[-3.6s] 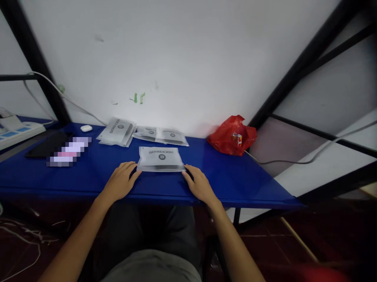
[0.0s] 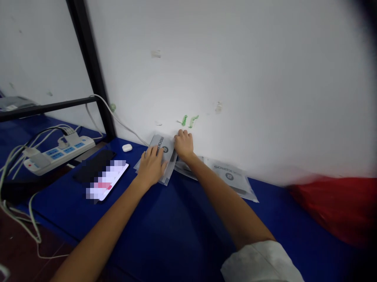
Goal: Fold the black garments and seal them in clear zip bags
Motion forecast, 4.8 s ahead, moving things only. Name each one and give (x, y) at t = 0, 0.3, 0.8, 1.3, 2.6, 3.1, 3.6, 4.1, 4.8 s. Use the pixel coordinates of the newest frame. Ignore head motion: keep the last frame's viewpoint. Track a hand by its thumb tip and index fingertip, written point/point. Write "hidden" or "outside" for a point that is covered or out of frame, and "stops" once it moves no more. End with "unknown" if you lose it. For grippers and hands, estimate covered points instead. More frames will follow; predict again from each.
frosted zip bag with logo: (232, 179) (232, 179) (232, 179) (223, 175) (231, 198) (214, 209) (213, 212) (206, 212) (209, 215)
left hand: (166, 160)/(164, 150) (166, 156)/(164, 145) (172, 153)/(165, 142) (171, 155)/(164, 146) (213, 214)/(217, 207) (194, 219)/(198, 222) (202, 227)/(208, 225) (203, 229)/(213, 231) (245, 260)/(236, 252)
right hand: (177, 139)/(175, 140) (176, 139)/(175, 139) (190, 163)/(188, 160) (216, 176)/(214, 172) (235, 221)/(230, 219) (251, 243)/(241, 238) (248, 248)/(237, 241) (248, 246)/(241, 242) (255, 259)/(245, 258)

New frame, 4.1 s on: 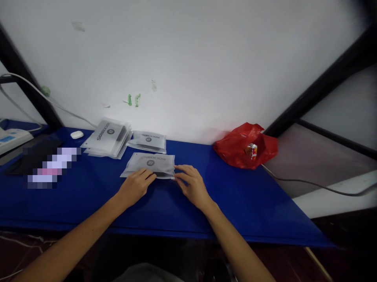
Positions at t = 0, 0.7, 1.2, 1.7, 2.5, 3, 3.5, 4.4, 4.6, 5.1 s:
frosted zip bag with logo: (150, 165) (150, 166) (149, 169) (155, 167) (159, 185) (154, 186) (165, 196) (107, 193) (102, 189) (79, 180)
black garment: hidden hidden hidden hidden hidden hidden (178, 188) (180, 177) (179, 177) (167, 177)
left hand: (147, 176)/(156, 177) (171, 184)/(169, 183) (150, 180)/(155, 180) (126, 178)/(130, 180) (161, 181)/(166, 171) (159, 176)/(158, 170) (151, 170)/(149, 167) (125, 177)/(124, 169) (128, 191)/(127, 185) (103, 188)/(106, 177)
right hand: (175, 177)/(172, 177) (176, 181)/(171, 183) (178, 180)/(171, 182) (184, 175)/(178, 176) (184, 177)/(183, 178) (175, 180)/(174, 175) (171, 183)/(168, 173) (189, 173)/(188, 172) (189, 173)/(188, 173) (178, 175)/(179, 176)

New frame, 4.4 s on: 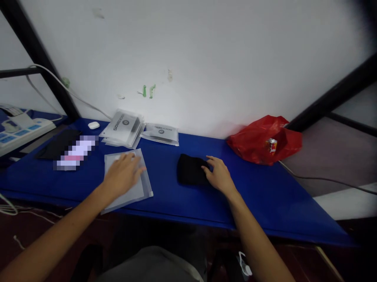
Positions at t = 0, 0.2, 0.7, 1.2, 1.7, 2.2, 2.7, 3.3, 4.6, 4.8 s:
frosted zip bag with logo: (127, 179) (121, 175) (100, 167) stops
black garment: (193, 170) (192, 170) (181, 169) (176, 169) (178, 169) (175, 174) (172, 174) (176, 170) (176, 164) (175, 163)
left hand: (142, 166)/(140, 159) (144, 180)/(143, 174) (120, 176)/(122, 166) (152, 174)/(149, 162) (186, 186)/(181, 175) (158, 151)/(153, 145) (152, 163)/(153, 164) (153, 160)/(153, 156) (154, 172)/(157, 166) (154, 165)/(154, 166)
right hand: (203, 166)/(201, 165) (202, 166)/(201, 166) (192, 167)/(192, 169) (201, 172)/(203, 162) unknown

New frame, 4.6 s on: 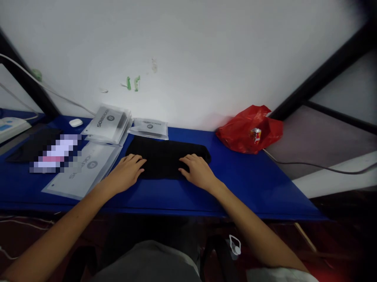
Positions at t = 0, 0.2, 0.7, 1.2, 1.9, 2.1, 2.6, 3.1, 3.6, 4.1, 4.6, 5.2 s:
black garment: (166, 158) (165, 157) (164, 168) (164, 168) (166, 166) (167, 164) (166, 166) (166, 167) (162, 166) (166, 165) (165, 173) (155, 164)
left hand: (143, 168)/(147, 161) (143, 161)/(143, 162) (153, 167)/(147, 152) (151, 166)/(146, 151) (132, 187)/(137, 189) (131, 182)/(136, 181) (137, 169)/(143, 163) (129, 181)/(136, 181) (133, 156)/(133, 153) (139, 165)/(138, 155) (142, 181)/(132, 181) (126, 148)/(123, 147)
right hand: (180, 168)/(178, 162) (185, 160)/(182, 160) (188, 164)/(188, 153) (191, 163)/(190, 152) (193, 186)/(184, 184) (191, 184)/(188, 187) (186, 173)/(182, 168) (193, 186)/(184, 181) (188, 156)/(185, 153) (182, 167)/(180, 155) (193, 157)/(191, 150) (182, 168)/(178, 161)

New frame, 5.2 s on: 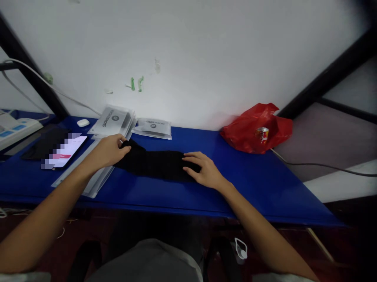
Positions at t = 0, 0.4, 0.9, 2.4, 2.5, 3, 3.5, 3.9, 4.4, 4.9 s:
frosted zip bag with logo: (88, 167) (88, 167) (88, 167) (88, 167) (88, 167) (88, 167) (84, 167) (84, 168) (129, 170) (151, 156)
black garment: (158, 163) (167, 163) (170, 164) (160, 159) (160, 159) (159, 160) (149, 161) (149, 161) (176, 163) (207, 171)
left hand: (130, 146)/(127, 145) (160, 144)/(159, 140) (153, 159)/(151, 152) (164, 173)/(167, 166) (158, 168)/(163, 162) (149, 171)/(154, 162) (118, 166)/(120, 161) (108, 168)/(112, 169) (145, 178)/(150, 182) (151, 158)/(156, 162)
right hand: (184, 167)/(181, 160) (183, 172)/(179, 166) (169, 178)/(165, 165) (185, 165)/(180, 158) (179, 167)/(174, 158) (174, 169)/(168, 159) (161, 165)/(154, 155) (147, 171)/(139, 159) (177, 170)/(173, 160) (179, 177)/(166, 167)

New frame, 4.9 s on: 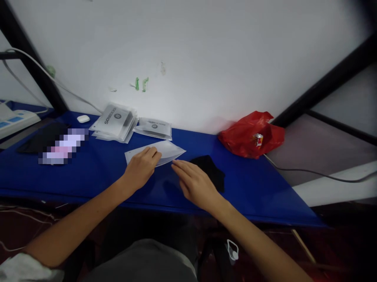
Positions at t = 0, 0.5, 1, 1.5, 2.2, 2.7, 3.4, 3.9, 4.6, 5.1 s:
frosted zip bag with logo: (156, 154) (160, 156) (159, 153) (162, 153) (162, 151) (160, 152) (163, 150) (164, 153) (164, 155) (162, 157)
black garment: (209, 172) (209, 172) (197, 169) (198, 171) (195, 167) (191, 172) (173, 166) (168, 164) (162, 161) (161, 162)
left hand: (154, 156)/(158, 161) (146, 164)/(149, 164) (142, 159)/(149, 157) (147, 159)/(152, 157) (146, 155)/(147, 158) (145, 154)/(149, 156) (158, 158)/(159, 161) (162, 164)/(168, 164) (149, 163)/(157, 159) (147, 175)/(152, 168)
right hand: (181, 177)/(168, 166) (172, 170)/(162, 159) (193, 175)/(191, 170) (205, 187)/(197, 167) (206, 177)/(191, 162) (196, 176)/(186, 162) (182, 171)/(171, 155) unknown

